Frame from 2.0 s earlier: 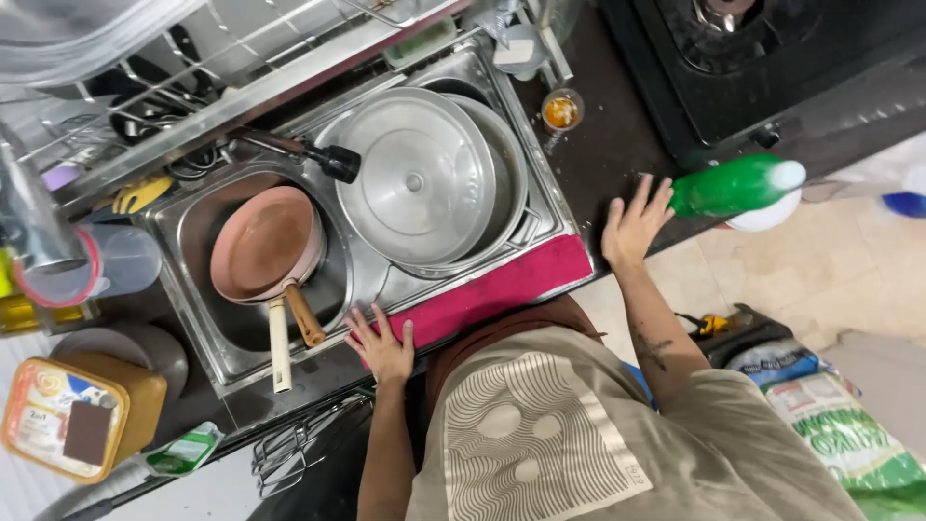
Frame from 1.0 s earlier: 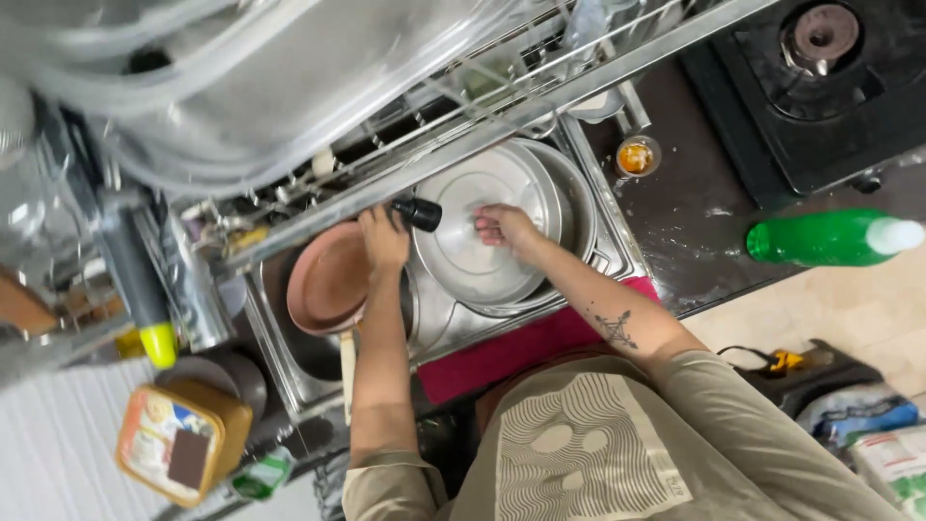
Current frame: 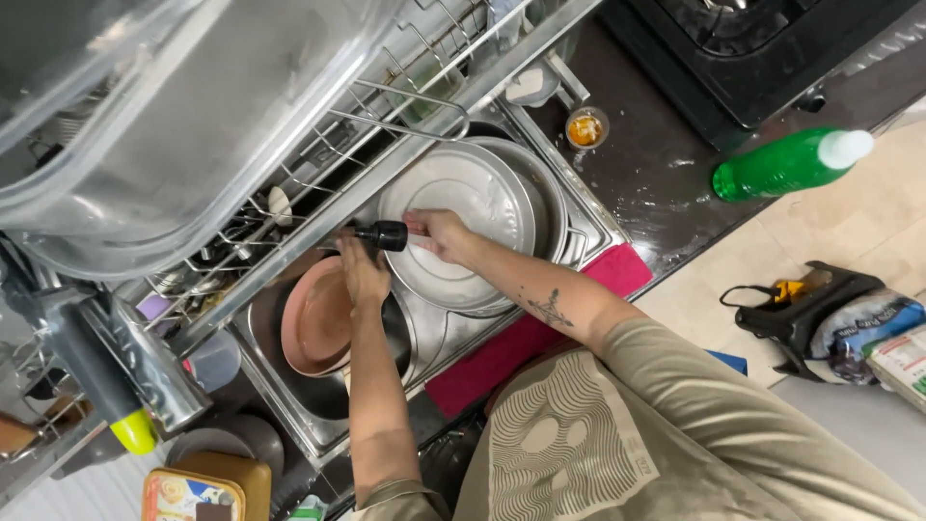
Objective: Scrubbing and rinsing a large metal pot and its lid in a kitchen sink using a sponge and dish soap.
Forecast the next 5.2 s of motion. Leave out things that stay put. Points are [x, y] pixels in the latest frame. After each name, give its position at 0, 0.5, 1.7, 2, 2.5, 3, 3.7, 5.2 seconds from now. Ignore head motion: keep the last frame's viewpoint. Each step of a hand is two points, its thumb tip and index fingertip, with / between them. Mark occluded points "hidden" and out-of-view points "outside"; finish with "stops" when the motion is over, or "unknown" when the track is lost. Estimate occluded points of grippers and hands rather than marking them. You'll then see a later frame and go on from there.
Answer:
left hand: [379, 252]/[351, 234] [376, 319]/[332, 318] [443, 365]/[400, 367] [449, 369]/[405, 373] [450, 372]/[406, 376] [448, 380]/[403, 387] [448, 388]/[408, 394] [340, 235]/[351, 236]
right hand: [411, 209]/[402, 216] [473, 261]/[465, 242] [591, 159]/[598, 142] [591, 156]/[593, 154] [594, 133]/[587, 133] [530, 144]/[538, 120] [539, 147]/[532, 136] [770, 162]/[895, 167]

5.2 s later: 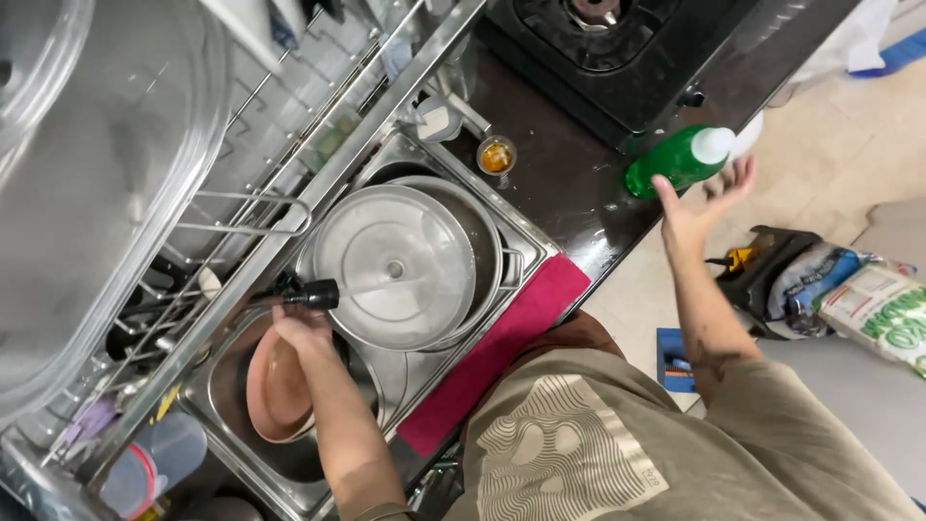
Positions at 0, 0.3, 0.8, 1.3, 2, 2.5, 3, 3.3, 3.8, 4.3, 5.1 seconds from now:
green dish soap bottle: [679, 161] [672, 161] [514, 227] [420, 299] [444, 298] [425, 298] [420, 322] [418, 320] [422, 318] [427, 326] [427, 316]
left hand: [277, 303]/[289, 302] [265, 301]/[281, 309] [264, 333]/[278, 348] [283, 504]/outside [343, 493]/[304, 509] [348, 488]/[308, 492] [354, 481]/[318, 473] [368, 470]/[335, 452] [367, 465]/[338, 446] [352, 486]/[329, 462] [352, 500]/[326, 473]
right hand: [656, 169]/[758, 159] [647, 154]/[734, 120] [520, 200]/[563, 122] [388, 302]/[422, 213] [413, 332]/[424, 248] [394, 324]/[402, 246] [392, 374]/[388, 315] [396, 294]/[399, 307] [392, 302]/[393, 309] [394, 301]/[394, 299] [399, 294]/[400, 309]

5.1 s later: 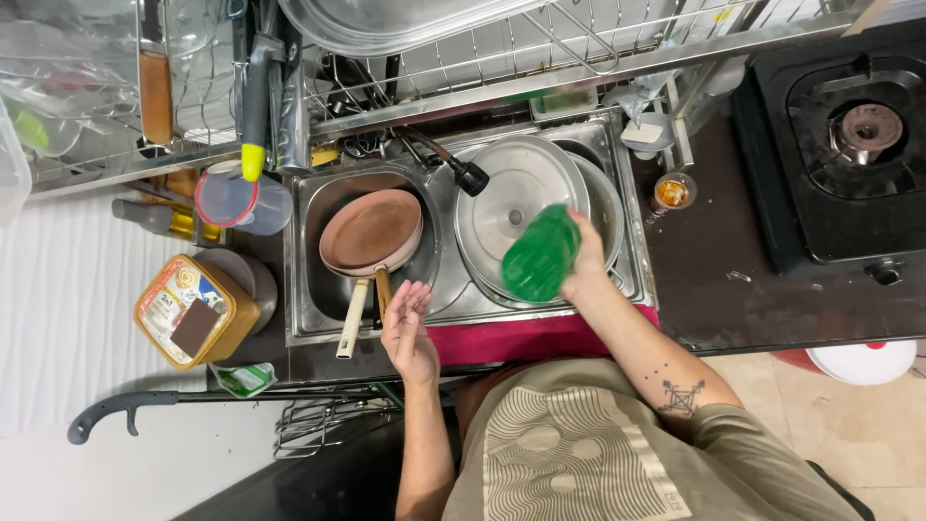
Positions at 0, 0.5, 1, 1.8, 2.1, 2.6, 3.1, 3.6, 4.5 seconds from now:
green dish soap bottle: [541, 253] [536, 261] [556, 241] [681, 259] [744, 268] [750, 274] stops
large round metal pot lid: [515, 214] [515, 214] [515, 214] [515, 214] [516, 213] [515, 221] [541, 245] [553, 222] [499, 218]
left hand: [411, 313]/[405, 283] [413, 313]/[406, 283] [406, 315]/[401, 288] [447, 284]/[430, 274] [483, 256]/[461, 237] [467, 257]/[456, 242] [486, 291]/[492, 289] [541, 281]/[532, 279] [469, 276]/[445, 268]
right hand: [563, 205]/[548, 219] [564, 208]/[551, 220] [544, 225]/[588, 179] [659, 236]/[729, 223] [732, 248]/[798, 246] [702, 286]/[742, 292] [596, 269]/[619, 253] [549, 268]/[584, 211] [580, 173]/[588, 150]

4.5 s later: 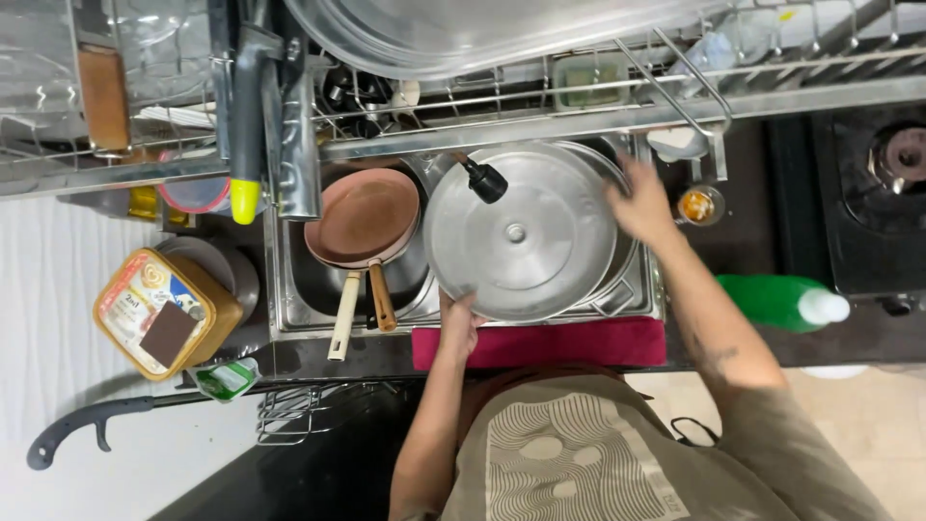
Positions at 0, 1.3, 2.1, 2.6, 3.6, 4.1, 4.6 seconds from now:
large round metal pot lid: [517, 232] [507, 278] [501, 311] [460, 317] [472, 310] [447, 316] [454, 306]
olive green scouring sponge: [590, 80] [449, 293] [492, 241] [515, 272] [516, 279] [516, 283] [526, 313]
left hand: [476, 288]/[448, 274] [449, 315]/[430, 303] [445, 343]/[425, 328] [414, 347]/[396, 333] [408, 336]/[398, 320] [393, 336]/[378, 324] [389, 324]/[376, 311]
right hand: [609, 186]/[619, 158] [458, 306]/[440, 285] [486, 239]/[490, 208] [525, 286]/[497, 261] [440, 367]/[413, 340] [515, 311]/[506, 277] [516, 332]/[519, 316]

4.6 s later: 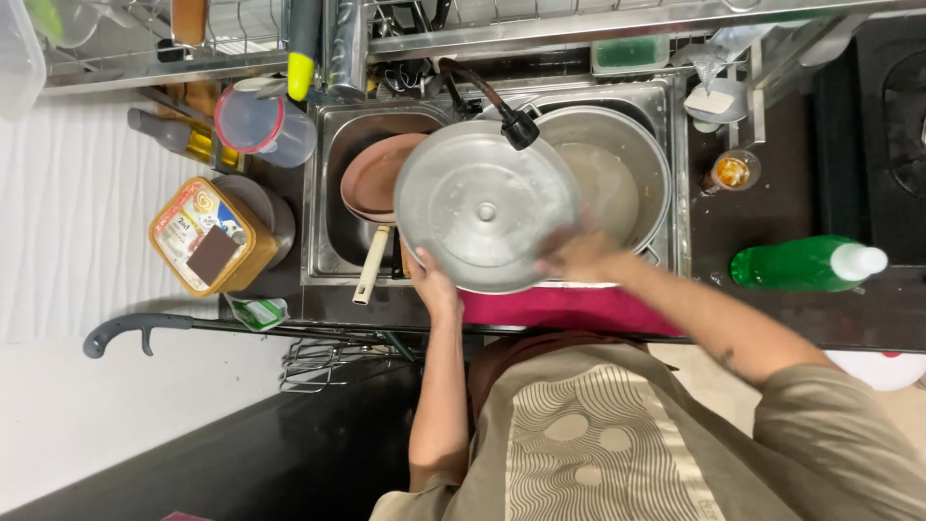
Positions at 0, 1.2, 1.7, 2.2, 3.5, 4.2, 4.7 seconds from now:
large round metal pot lid: [486, 208] [557, 217] [600, 187] [555, 199] [585, 175] [575, 165] [587, 117]
olive green scouring sponge: [553, 249] [613, 193] [642, 170] [666, 151] hidden hidden hidden
left hand: [421, 242]/[409, 233] [477, 219]/[495, 245] [532, 179]/[531, 214] [429, 193]/[456, 198] [483, 189]/[503, 237] [502, 187]/[522, 182] [579, 162]/[601, 150]
right hand: [542, 265]/[545, 259] [586, 202]/[622, 202] [563, 178]/[569, 176] [673, 157]/[662, 162] [536, 238]/[508, 211] [651, 173]/[636, 173] [607, 187]/[614, 139]

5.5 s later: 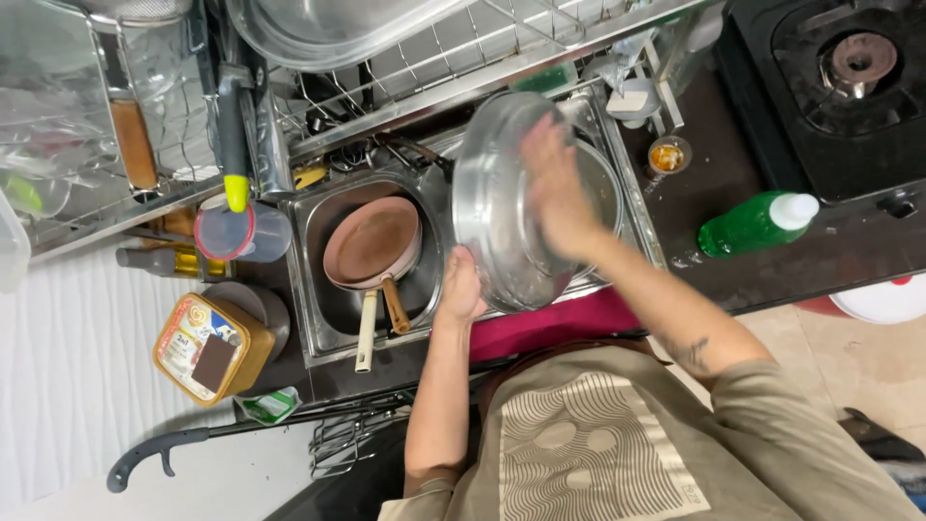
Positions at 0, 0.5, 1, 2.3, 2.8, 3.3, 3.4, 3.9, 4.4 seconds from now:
large round metal pot lid: [515, 201] [510, 202] [517, 228] [464, 232] [468, 216] [473, 215] [479, 208] [475, 195] [487, 225]
olive green scouring sponge: hidden hidden hidden hidden hidden [541, 71] [540, 89] [532, 215] [496, 213]
left hand: [455, 254]/[492, 246] [470, 243]/[492, 255] [479, 273]/[490, 288] [430, 287]/[444, 271] [421, 283]/[444, 268] [422, 274]/[434, 242] [431, 263]/[443, 232] [403, 247]/[438, 211] [400, 257]/[443, 225]
right hand: [529, 174]/[529, 129] [489, 238]/[455, 207] [559, 127]/[523, 131] [551, 155]/[555, 159] [560, 35]/[552, 21] [555, 64]/[549, 59] [549, 89]/[541, 83] [533, 207]/[526, 196] [498, 242]/[502, 244]

